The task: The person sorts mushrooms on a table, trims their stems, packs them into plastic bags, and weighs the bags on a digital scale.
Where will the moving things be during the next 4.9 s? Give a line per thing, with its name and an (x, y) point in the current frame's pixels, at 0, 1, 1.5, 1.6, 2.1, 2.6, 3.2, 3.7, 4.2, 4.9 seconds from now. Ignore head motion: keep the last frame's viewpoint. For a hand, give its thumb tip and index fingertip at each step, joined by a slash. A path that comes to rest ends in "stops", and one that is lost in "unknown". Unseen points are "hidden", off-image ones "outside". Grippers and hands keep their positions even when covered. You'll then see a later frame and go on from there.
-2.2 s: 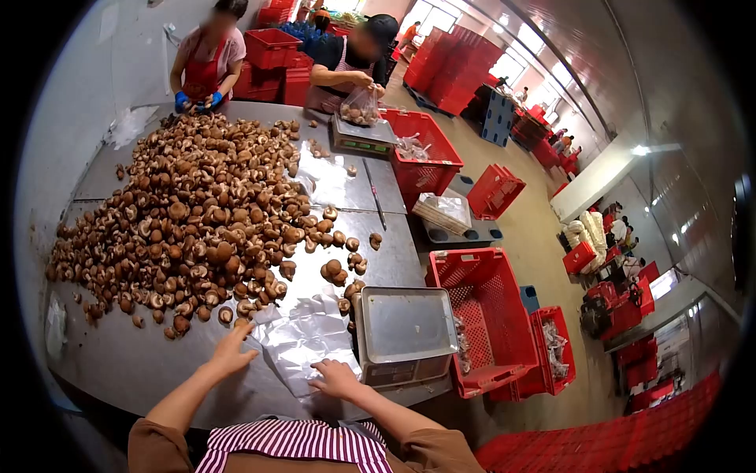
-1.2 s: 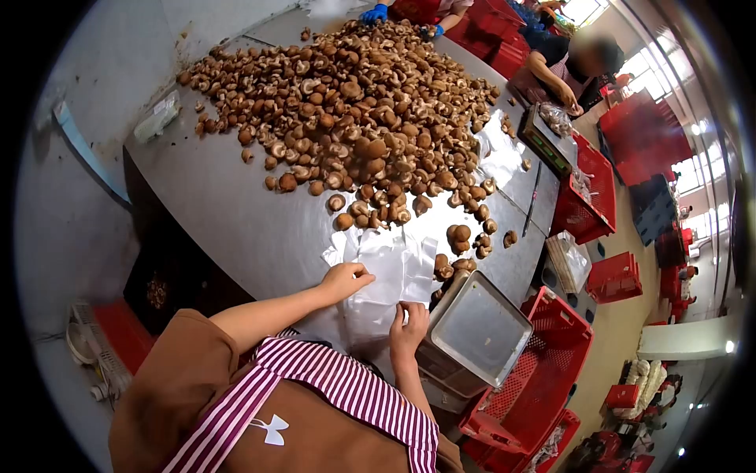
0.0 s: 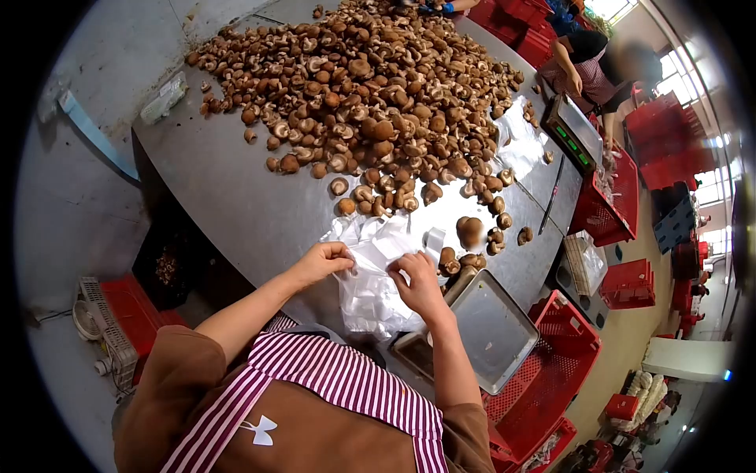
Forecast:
clear plastic bag: (380, 263) (427, 279) (443, 278) (447, 277) (428, 276) (421, 282) (405, 284) (401, 289) (388, 252) (332, 247)
small pale mushroom: hidden hidden (411, 255) (401, 276) (405, 285) hidden hidden hidden hidden hidden
left hand: (352, 266)/(354, 267) (392, 209)/(393, 191) (414, 266)/(420, 252) (399, 285)/(407, 274) (417, 299)/(422, 280) (422, 311)/(421, 303) (370, 252)/(367, 242) (376, 294)/(392, 284) (318, 231)/(319, 229) (281, 205)/(278, 214)
right hand: (393, 276)/(394, 269) (443, 309)/(443, 301) (456, 304)/(455, 300) (457, 300)/(459, 298) (432, 298)/(431, 297) (428, 296)/(425, 290) (474, 295)/(469, 301) (398, 308)/(409, 293) (439, 293)/(448, 288) (386, 266)/(387, 269)

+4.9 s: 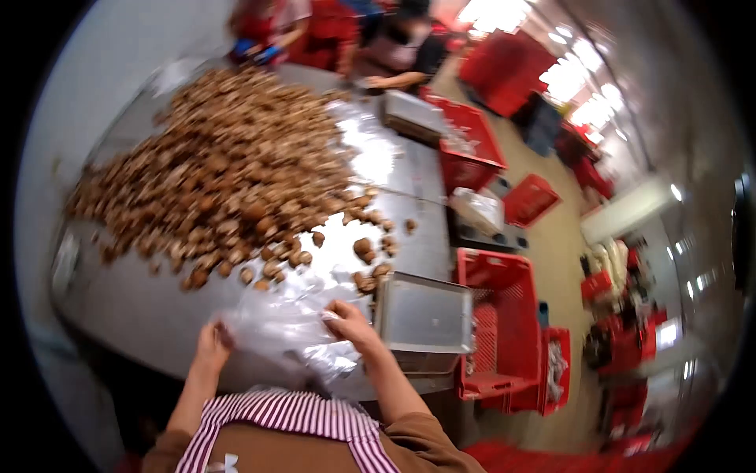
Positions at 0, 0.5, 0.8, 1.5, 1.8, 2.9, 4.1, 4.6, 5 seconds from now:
clear plastic bag: (274, 325) (238, 324) (215, 308) (237, 294) (240, 301) (245, 309) (245, 318) (247, 329) (239, 326)
left hand: (217, 315)/(220, 323) (191, 328)/(201, 323) (172, 304)/(182, 299) (199, 275)/(205, 278) (225, 235)/(216, 215) (190, 246)/(204, 245) (242, 202)/(237, 186) (250, 266)/(250, 251) (172, 197)/(169, 189)
right hand: (321, 315)/(323, 317) (283, 302)/(274, 302) (250, 295)/(244, 299) (276, 286)/(271, 288) (272, 290)/(270, 292) (273, 294)/(272, 293) (273, 308)/(273, 308) stops

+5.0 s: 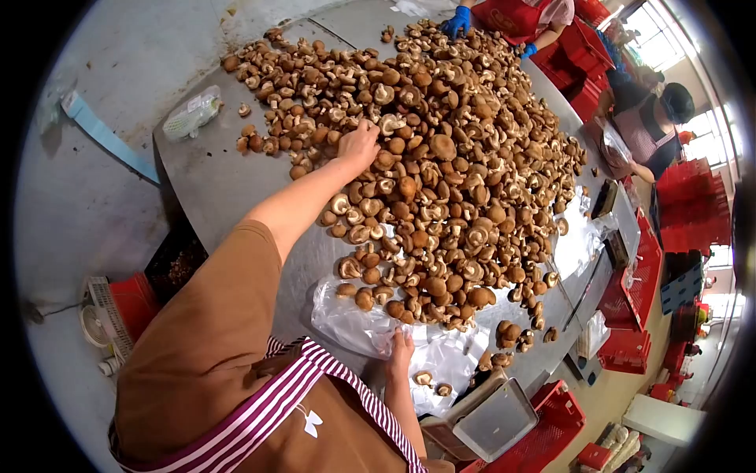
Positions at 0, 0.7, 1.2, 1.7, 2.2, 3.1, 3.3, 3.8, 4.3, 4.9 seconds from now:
handful of brown mushrooms: hidden (406, 190) (405, 206) (404, 222) (403, 238) hidden hidden (339, 254) (153, 287) hidden
left hand: (372, 148)/(372, 134) (403, 195)/(391, 200) (399, 233)/(407, 228) (408, 243)/(432, 232) (408, 246)/(408, 239) (431, 242)/(437, 225) (435, 242)/(433, 230) (345, 236)/(349, 234) (131, 288)/(145, 278) (378, 181)/(372, 154)

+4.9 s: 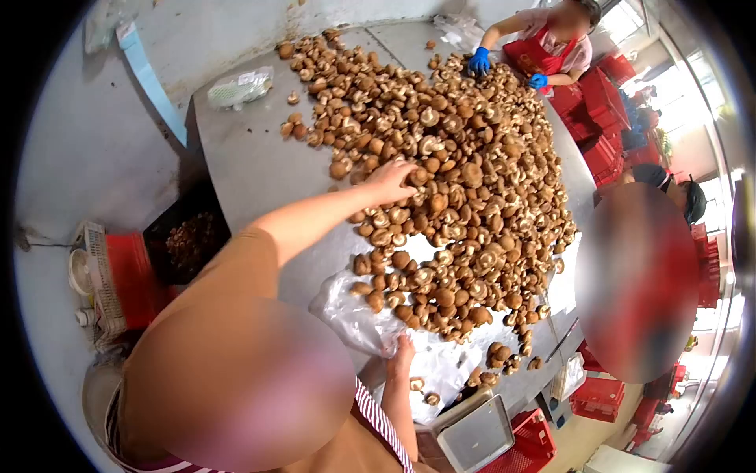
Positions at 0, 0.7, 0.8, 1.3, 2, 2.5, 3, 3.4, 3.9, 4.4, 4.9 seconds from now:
clear plastic bag: (357, 317) (355, 337) stops
left hand: (416, 192)/(414, 167) (412, 314)/(429, 300) (422, 295)/(436, 281) (474, 181)/(471, 178) (402, 203)/(400, 193) (285, 184)/(286, 172) (361, 288)/(372, 283) (379, 311)/(385, 300) (388, 280)/(395, 284) (214, 220)/(219, 213) (471, 232)/(486, 220)

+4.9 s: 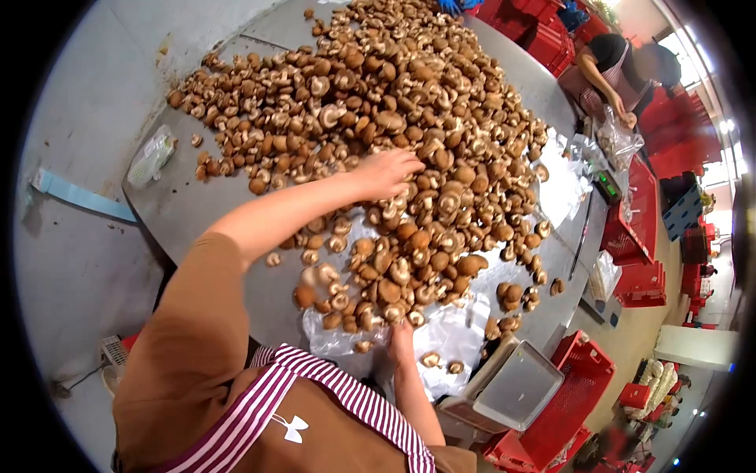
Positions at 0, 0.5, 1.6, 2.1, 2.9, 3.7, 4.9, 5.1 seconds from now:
left hand: (409, 185)/(421, 164) (408, 215)/(411, 189) (372, 235)/(382, 217) (404, 240)/(409, 209) (318, 127)/(292, 112) (336, 107)/(338, 95) (338, 215)/(344, 194) (326, 154)/(316, 130)

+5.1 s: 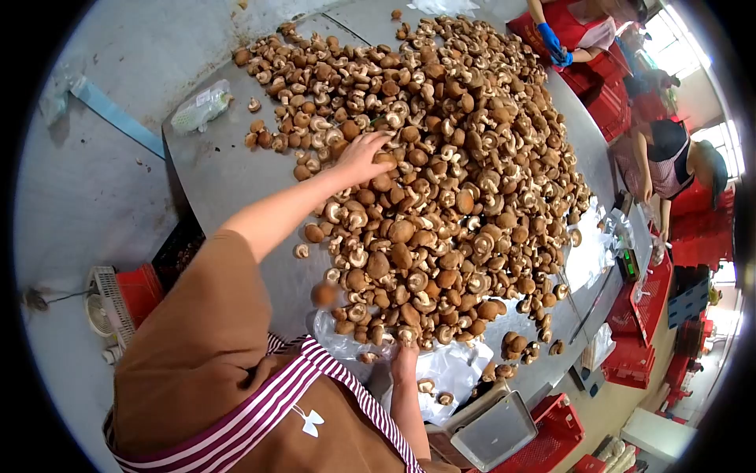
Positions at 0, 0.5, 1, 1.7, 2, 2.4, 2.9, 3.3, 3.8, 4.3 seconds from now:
clear plastic bag: (351, 341) (346, 337) (352, 336) (346, 349) (346, 347) (361, 374) stops
stack of white plastic bags: (450, 375) (450, 375) (450, 375) (450, 375) (450, 375) (450, 375) (450, 375) (450, 375) (450, 363) (442, 353)
brown shiitake mushroom: hidden hidden hidden (391, 227) (339, 295) (346, 342) (368, 397) (384, 414) (405, 381) (394, 372)
left hand: (390, 165)/(386, 138) (412, 216)/(418, 205) (392, 127)/(395, 118) (387, 212)/(402, 211) (341, 278)/(355, 287) (347, 331)/(356, 333) (373, 395)/(375, 391) (391, 414)/(391, 407) (413, 382)/(415, 376) (406, 369)/(404, 366)
right hand: (402, 331)/(402, 324) (404, 331)/(400, 326) (404, 331)/(402, 325) (399, 336)/(399, 325) (396, 334)/(398, 326) (393, 363)/(409, 354) (416, 445)/(416, 439) (413, 437)/(411, 430) (428, 384)/(442, 378) (445, 399)/(452, 391)

